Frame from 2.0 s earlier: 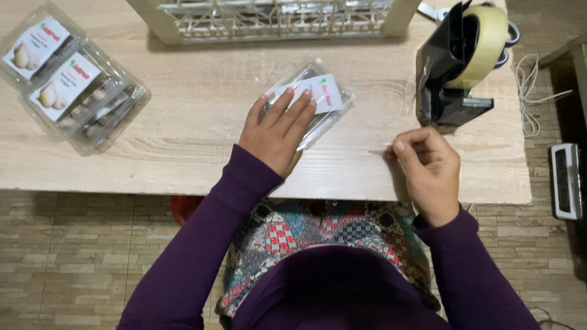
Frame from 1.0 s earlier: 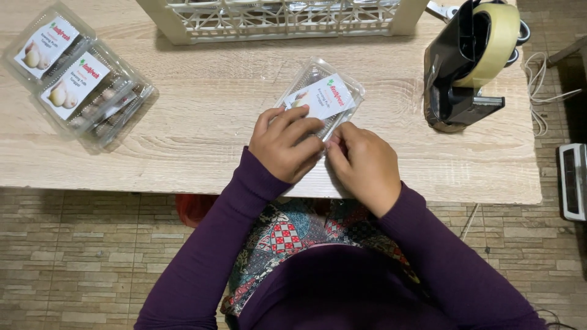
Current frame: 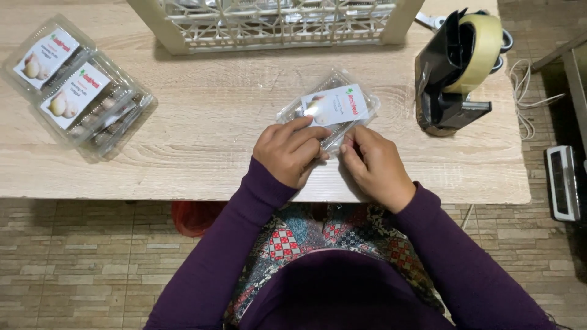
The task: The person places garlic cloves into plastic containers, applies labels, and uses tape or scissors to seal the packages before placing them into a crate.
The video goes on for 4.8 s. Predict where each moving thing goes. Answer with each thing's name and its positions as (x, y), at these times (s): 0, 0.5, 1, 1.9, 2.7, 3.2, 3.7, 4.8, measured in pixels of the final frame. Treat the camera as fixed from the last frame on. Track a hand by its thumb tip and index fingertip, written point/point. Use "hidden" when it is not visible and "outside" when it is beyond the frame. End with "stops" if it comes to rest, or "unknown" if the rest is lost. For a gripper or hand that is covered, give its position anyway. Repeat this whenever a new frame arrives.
clear plastic clamshell container of garlic: (330, 112) (317, 111) (306, 118) (264, 125) (262, 121) (272, 118) (274, 115) (304, 100)
white garlic product label: (335, 105) (325, 104) (314, 112) (266, 126) (264, 115) (274, 114) (279, 113) (304, 104)
strip of clear tape: (339, 147) (358, 132) (353, 132) (341, 134) (307, 136) (317, 109) (326, 96) (369, 182)
left hand: (329, 150)/(315, 155) (312, 145)/(296, 149) (291, 150)/(274, 157) (233, 153)/(222, 162) (301, 130)/(296, 146) (305, 138)/(296, 151) (306, 142)/(295, 155) (382, 197)/(382, 185)
right hand: (343, 146)/(348, 150) (380, 126)/(384, 131) (383, 125)/(387, 130) (391, 126)/(394, 130) (316, 132)/(317, 125) (331, 83)/(334, 85) (349, 61)/(351, 66) (375, 179)/(364, 180)

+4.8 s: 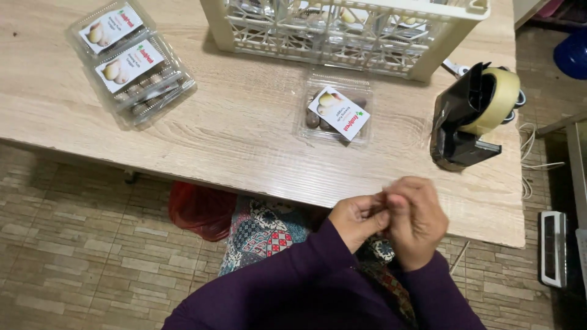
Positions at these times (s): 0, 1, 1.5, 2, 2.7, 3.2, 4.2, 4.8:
strip of clear tape: (385, 197) (360, 224) (359, 249) (240, 231) hidden hidden hidden hidden
left hand: (393, 214)/(395, 205) (363, 221)/(357, 223) (359, 240)/(356, 231) (245, 237)/(231, 227) (180, 267)/(172, 266) (174, 248)/(165, 237) (305, 148)/(294, 156) (301, 130)/(301, 110)
right hand: (396, 193)/(383, 193) (364, 235)/(363, 193) (360, 275)/(365, 211) (371, 154)/(385, 138) (349, 139)/(362, 118) (351, 142)/(357, 137) (416, 57)/(379, 56) (358, 134)/(358, 129)

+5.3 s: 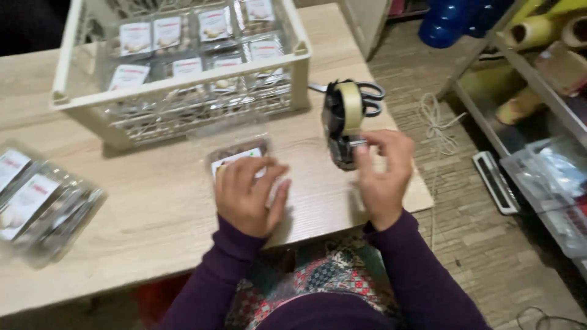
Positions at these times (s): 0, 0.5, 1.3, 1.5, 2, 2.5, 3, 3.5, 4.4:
strip of clear tape: hidden (354, 132) (361, 193) (364, 187) (366, 186) (311, 151) (219, 89) (229, 156) (230, 176)
left hand: (289, 181)/(286, 165) (356, 154)/(347, 146) (349, 158)/(342, 147) (361, 157)/(358, 160) (357, 158)/(359, 161) (286, 143)/(284, 126) (168, 103)/(184, 85) (195, 168)/(203, 158) (195, 170)/(191, 170)
right hand: (351, 145)/(349, 134) (361, 127)/(361, 134) (376, 217)/(375, 223) (370, 218)/(370, 221) (372, 217)/(368, 213) (329, 170)/(329, 166) (250, 90)/(255, 105) (255, 144)/(260, 154) (256, 173)/(259, 177)

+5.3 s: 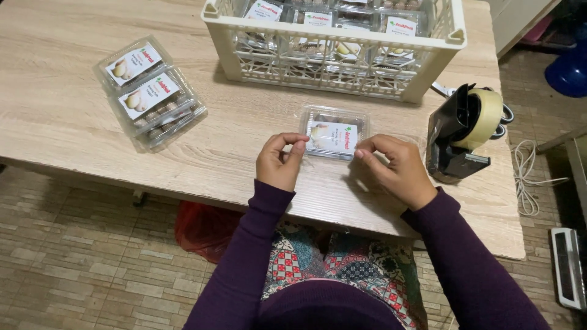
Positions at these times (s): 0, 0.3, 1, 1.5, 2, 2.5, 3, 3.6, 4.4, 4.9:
strip of clear tape: (331, 148) (331, 150) (332, 151) (333, 153) (332, 154) (333, 156) (334, 163) (334, 157) (327, 155) (326, 155)
left hand: (304, 141)/(307, 138) (304, 146)/(306, 138) (303, 146)/(304, 139) (305, 147)/(293, 122) (307, 151)/(309, 136) (305, 153)/(306, 133) (308, 161)/(302, 136) (307, 156)/(304, 139) (296, 146)/(295, 130) (294, 150)/(293, 134)
right hand: (358, 149)/(362, 158) (359, 148)/(367, 160) (361, 153)/(371, 165) (360, 154)/(370, 166) (360, 156)/(368, 163) (363, 157)/(371, 162) (365, 159)/(372, 163) (364, 158)/(371, 164) (358, 158)/(366, 164) (356, 158)/(366, 164)

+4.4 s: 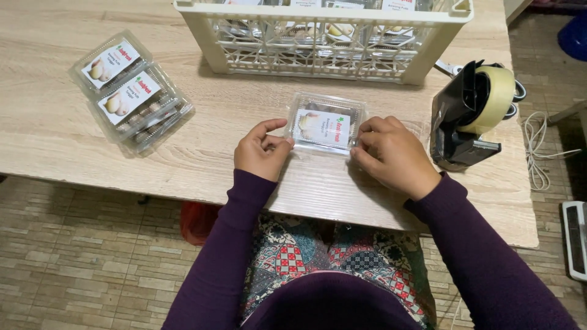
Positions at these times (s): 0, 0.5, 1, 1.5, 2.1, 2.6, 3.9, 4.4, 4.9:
clear plastic clamshell container of garlic: (325, 126) (325, 125) (324, 124) (324, 125) (325, 123) (324, 122) (332, 115) stops
white garlic product label: (322, 128) (322, 128) (322, 128) (321, 129) (323, 127) (323, 126) (334, 124) stops
strip of clear tape: (322, 149) (320, 149) (320, 149) (322, 150) (324, 148) (325, 147) (342, 142) (347, 143) (348, 143)
left hand: (287, 143)/(285, 125) (286, 146)/(284, 129) (286, 146)/(284, 129) (290, 146)/(290, 134) (295, 146)/(292, 131) (298, 147)/(280, 125) (336, 151)/(348, 118) (331, 150)/(348, 118) (330, 148)/(347, 118)
right hand: (355, 151)/(364, 157) (353, 151)/(364, 157) (353, 152)/(362, 157) (355, 150)/(365, 158) (358, 145)/(375, 155) (355, 142)/(377, 147) (359, 138)/(364, 139) (371, 141)/(375, 129) (377, 135)/(377, 127)

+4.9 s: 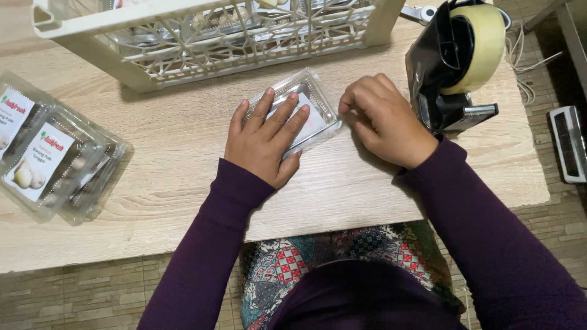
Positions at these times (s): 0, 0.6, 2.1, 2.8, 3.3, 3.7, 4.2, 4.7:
clear plastic clamshell container of garlic: (294, 113) (290, 114) (286, 116) (289, 113) (291, 112) (284, 144) (272, 170) (272, 170)
white garlic product label: (295, 120) (295, 121) (287, 123) (289, 120) (287, 119) (281, 152) (271, 178) (271, 178)
strip of clear tape: (318, 138) (308, 146) (298, 151) (298, 148) (308, 141) (306, 171) (286, 208) (286, 208)
black-handled scissors: (455, 20) (455, 20) (455, 20) (455, 20) (455, 20) (455, 20) (455, 20) (516, 40)
left hand: (299, 150)/(309, 110) (298, 152)/(310, 111) (287, 158)/(283, 161) (282, 146)/(281, 154) (278, 148)/(275, 153) (272, 183)/(275, 187) (284, 254)/(283, 249) (300, 218)/(309, 229)
right hand: (349, 119)/(346, 112) (314, 133)/(336, 138) (301, 147)/(319, 148) (304, 145)/(320, 145) (362, 97)/(365, 87) (355, 127)/(357, 113) (543, 24)/(536, 5) (514, 44)/(515, 34)

